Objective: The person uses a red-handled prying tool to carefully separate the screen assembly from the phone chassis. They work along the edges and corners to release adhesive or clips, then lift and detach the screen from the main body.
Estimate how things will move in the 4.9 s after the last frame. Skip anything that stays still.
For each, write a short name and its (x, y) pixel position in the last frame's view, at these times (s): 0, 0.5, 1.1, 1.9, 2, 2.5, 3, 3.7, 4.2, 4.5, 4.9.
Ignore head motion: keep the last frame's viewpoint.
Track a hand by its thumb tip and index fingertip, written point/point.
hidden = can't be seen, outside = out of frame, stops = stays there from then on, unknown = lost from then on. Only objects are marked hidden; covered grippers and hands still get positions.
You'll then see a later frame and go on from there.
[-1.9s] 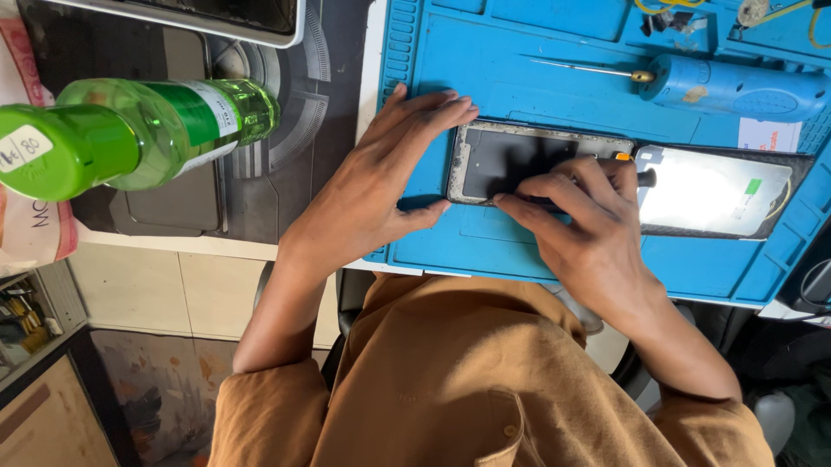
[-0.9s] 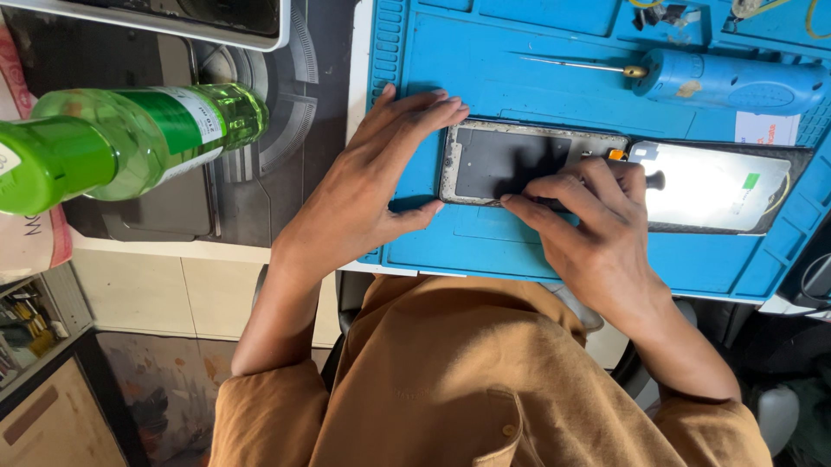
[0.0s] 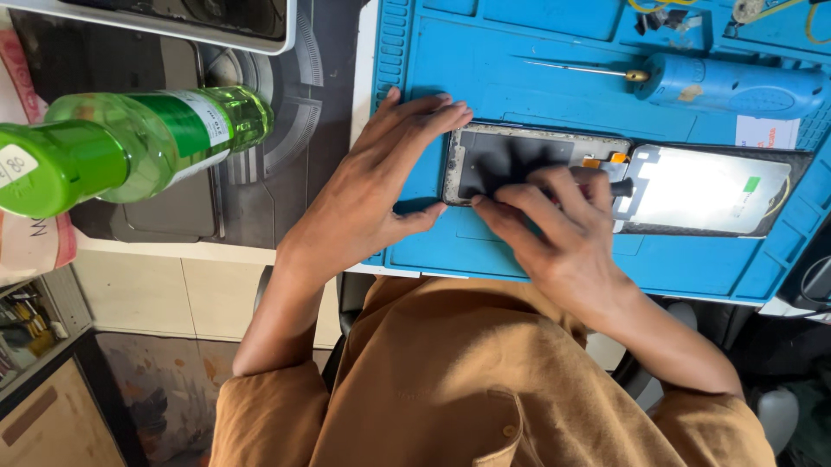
red and black prying tool: (556, 193) (539, 201) (526, 203) (532, 203) (532, 203) (519, 209) (530, 201) stops
right hand: (501, 230)/(482, 201) (476, 218)/(460, 197) (493, 218)/(460, 198) (500, 220)/(464, 200) (499, 221)/(464, 200) (468, 221)/(453, 200) (484, 211)/(461, 189) (489, 225)/(465, 199) (480, 213)/(456, 191) stops

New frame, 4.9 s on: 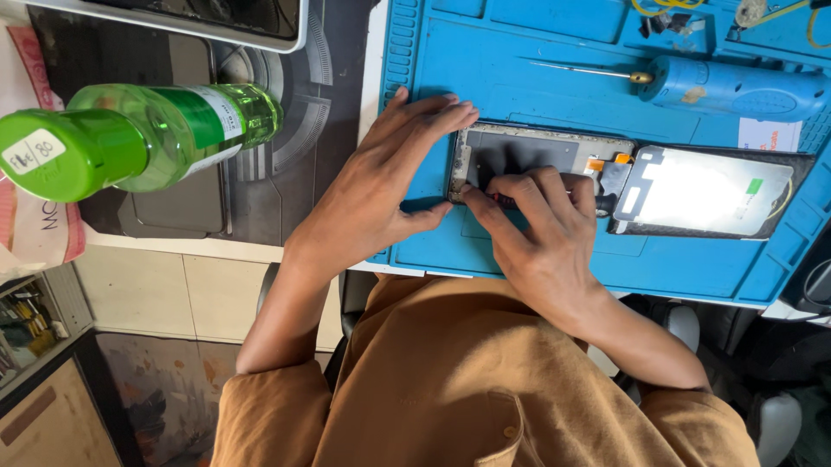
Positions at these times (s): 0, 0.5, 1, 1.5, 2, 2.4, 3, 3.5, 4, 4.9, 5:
red and black prying tool: (540, 200) (541, 190) (544, 187) (543, 187) (541, 184) (543, 183) (541, 186) (544, 190) (544, 193) (541, 173) (545, 169)

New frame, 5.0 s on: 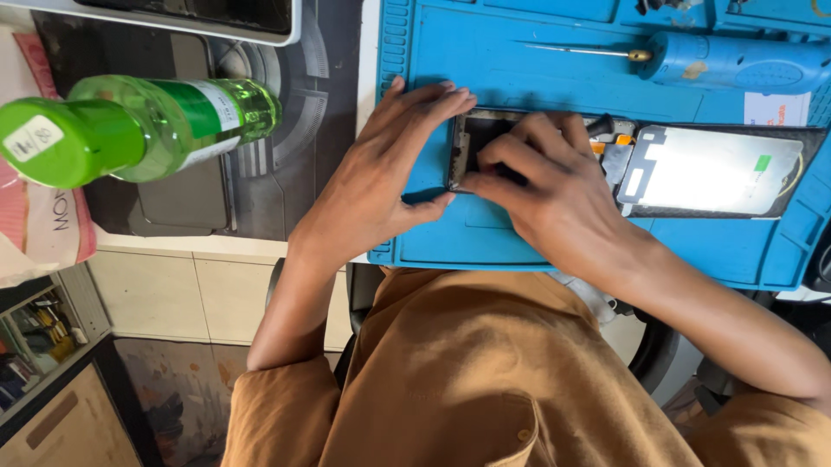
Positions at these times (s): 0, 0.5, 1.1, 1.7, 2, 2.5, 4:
red and black prying tool: (541, 152) (518, 116) (515, 113) (509, 104) (527, 102) (570, 108) (580, 109)
left hand: (450, 199)/(464, 96) (457, 200)/(467, 86) (454, 197)/(466, 88) (454, 197)/(467, 90) (448, 197)/(464, 98) (450, 198)/(471, 97) (454, 208)/(471, 117)
right hand: (495, 200)/(470, 185) (494, 193)/(462, 184) (494, 194)/(463, 186) (499, 188)/(469, 189) (514, 189)/(486, 190) (560, 186)/(527, 188) (633, 208)/(597, 215)

